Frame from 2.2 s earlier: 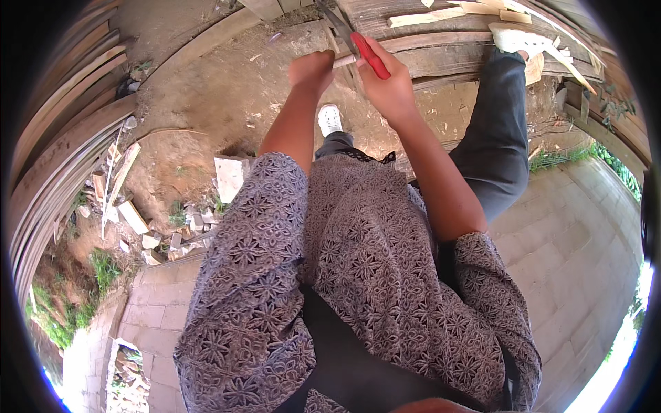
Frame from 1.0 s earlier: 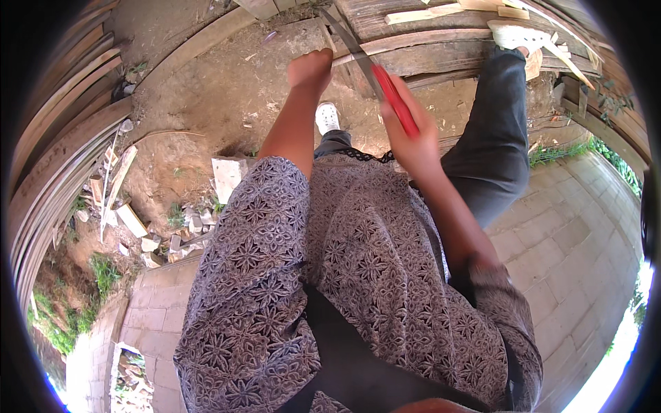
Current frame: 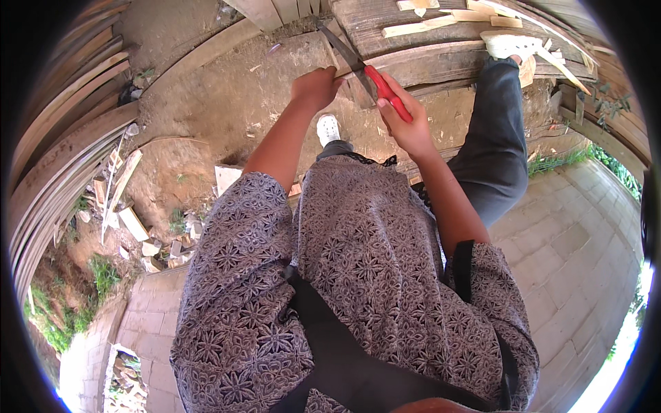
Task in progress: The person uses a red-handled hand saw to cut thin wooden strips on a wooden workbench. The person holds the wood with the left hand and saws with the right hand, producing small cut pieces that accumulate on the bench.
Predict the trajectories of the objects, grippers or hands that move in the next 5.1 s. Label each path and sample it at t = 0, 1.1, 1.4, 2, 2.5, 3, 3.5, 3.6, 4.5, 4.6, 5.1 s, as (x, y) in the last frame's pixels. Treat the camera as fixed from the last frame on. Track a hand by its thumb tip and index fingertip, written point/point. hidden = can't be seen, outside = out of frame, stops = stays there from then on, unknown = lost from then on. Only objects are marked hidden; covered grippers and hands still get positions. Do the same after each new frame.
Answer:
red-handled hand saw: (367, 72) (370, 74) (369, 78) (386, 102) (382, 100) (381, 129) (367, 80) (364, 78) (392, 139) (360, 134) (399, 135)
long thin wooden strip: (413, 53) (415, 47) (415, 50) (414, 58) (412, 55) (401, 48) (404, 42) (403, 44) (410, 45) stops
left hand: (341, 80)/(330, 78) (332, 73)/(324, 67) (339, 74)/(327, 68) (346, 82)/(338, 73) (343, 79)/(329, 72) (330, 71)/(312, 67) (332, 67)/(315, 62) stops
right hand: (377, 101)/(383, 80) (380, 106)/(391, 82) (382, 113)/(392, 88) (403, 148)/(410, 121) (394, 141)/(402, 113) (395, 183)/(404, 147) (376, 117)/(385, 90) (374, 112)/(383, 86) (405, 194)/(415, 156) (377, 192)/(386, 148) (413, 193)/(423, 156)

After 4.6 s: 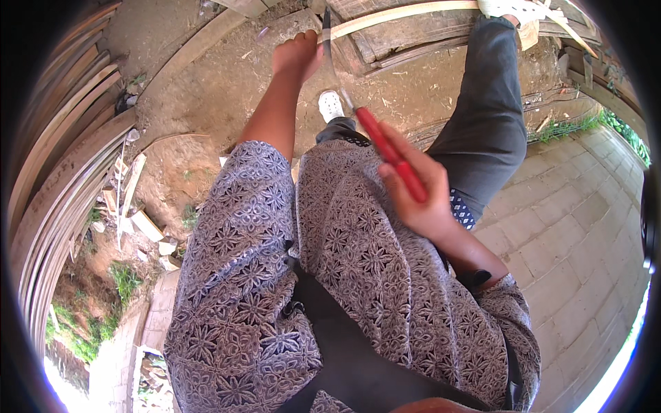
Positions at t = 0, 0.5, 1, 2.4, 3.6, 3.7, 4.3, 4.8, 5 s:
red-handled hand saw: (358, 112) (400, 108) (362, 44) (376, 59) (358, 45) (356, 33) (362, 44) (420, 121) (384, 69)
right hand: (385, 171)/(388, 124) (423, 170)/(430, 128) (382, 72)/(385, 44) (393, 94)/(399, 65) (370, 77)/(374, 49) (367, 60)/(369, 36) (375, 78)/(377, 48) (440, 175)/(449, 136) (399, 108)/(404, 76)

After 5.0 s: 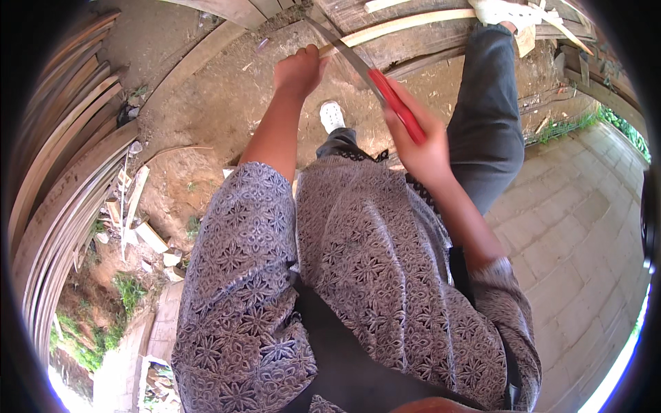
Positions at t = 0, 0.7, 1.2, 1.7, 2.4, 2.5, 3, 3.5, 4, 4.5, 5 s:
red-handled hand saw: (372, 77) (356, 70) (405, 119) (329, 33) (402, 117) (393, 101) (333, 43) (401, 111) (345, 53) (364, 67) (372, 73)
right hand: (389, 115)/(392, 83) (366, 109)/(371, 80) (434, 177)/(439, 135) (337, 50)/(342, 31) (433, 173)/(439, 133) (417, 147)/(420, 110) (345, 72)/(350, 47) (435, 168)/(437, 126) (360, 83)/(364, 55) (382, 103)/(387, 76) (395, 111)/(393, 78)

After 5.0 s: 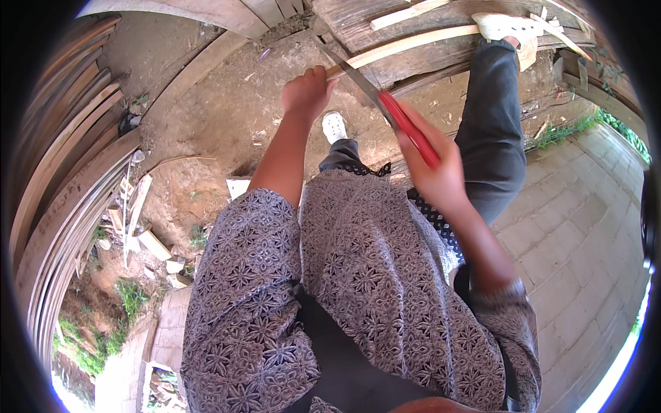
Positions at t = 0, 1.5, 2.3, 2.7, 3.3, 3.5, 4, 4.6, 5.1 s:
red-handled hand saw: (383, 100) (404, 119) (369, 96) (361, 83) (363, 87) (372, 106) (357, 74) (411, 145) (367, 97)
long thin wooden strip: (404, 43) (401, 41) (409, 47) (411, 44) (413, 45) (413, 46) (410, 40) (404, 41) (414, 33)
left hand: (334, 80)/(317, 77) (334, 80)/(316, 77) (334, 80)/(314, 76) (322, 79)/(311, 74) (321, 82)/(314, 76) (323, 83)/(314, 76) (323, 76)/(313, 74) (327, 80)/(319, 77) (316, 79)/(306, 81)
right hand: (404, 139)/(404, 105) (433, 167)/(434, 129) (381, 136)/(385, 104) (370, 109)/(374, 81) (372, 122)/(377, 93) (385, 145)/(387, 117) (366, 102)/(371, 75) (437, 202)/(445, 160) (380, 125)/(383, 99)

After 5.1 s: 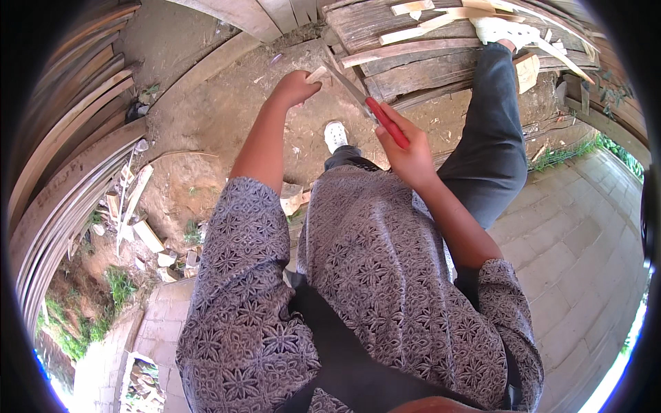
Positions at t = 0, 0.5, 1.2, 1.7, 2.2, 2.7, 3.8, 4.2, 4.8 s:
red-handled hand saw: (369, 103) (456, 148) (547, 228) (550, 184) (532, 137) (525, 116) (519, 113) (520, 108) (529, 110)
long thin wooden strip: (415, 46) (422, 46) (428, 35) (431, 42) (417, 46) (417, 46) (419, 48) stops
short cut wooden piece: (315, 75) (325, 55) (324, 41) (339, 55) (310, 74) (364, 58) (360, 66) (363, 65) (365, 63)
left hand: (322, 86)/(313, 88) (341, 63)/(330, 59) (342, 49)/(339, 47) (351, 63)/(348, 58) (313, 65)/(312, 66) (362, 69)/(358, 53) (345, 82)/(340, 66) (347, 80)/(342, 65) (358, 79)/(345, 52)
right hand: (379, 130)/(383, 107) (495, 215)/(497, 176) (527, 320)/(542, 286) (561, 266)/(564, 234) (560, 197)/(550, 169) (558, 161)/(546, 138) (565, 167)/(550, 140) (568, 163)/(551, 135) (571, 164)/(554, 137)

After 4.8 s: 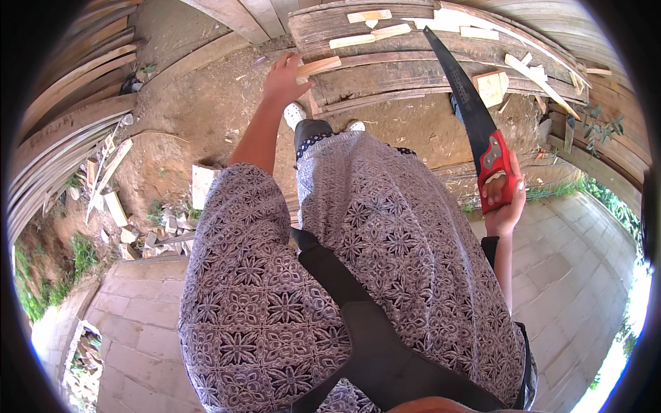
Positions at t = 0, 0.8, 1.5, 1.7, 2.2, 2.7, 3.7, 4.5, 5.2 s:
red-handled hand saw: (477, 119) (464, 123) (462, 127) (460, 126) (460, 129) (458, 123) (454, 118) (443, 124) (495, 140)
long thin wooden strip: (386, 57) (382, 55) (381, 53) (379, 53) (379, 53) (376, 54) (378, 54) (364, 55) (418, 66)
short cut wooden piece: (319, 66) (320, 64) (320, 63) (318, 62) (314, 63) (307, 65) (319, 63) (297, 67) (363, 67)
left hand: (309, 80)/(301, 53) (309, 74)/(310, 61) (308, 74)/(308, 63) (305, 73)/(306, 63) (303, 75)/(307, 57) (296, 78)/(289, 56) (297, 72)/(300, 53) (277, 75)/(277, 67) (347, 65)/(342, 62)
right hand: (522, 179)/(507, 151) (512, 182)/(494, 155) (509, 180)/(490, 152) (507, 181)/(488, 153) (507, 184)/(487, 156) (508, 177)/(487, 149) (508, 174)/(486, 144) (493, 181)/(475, 150) (525, 230)/(520, 184)

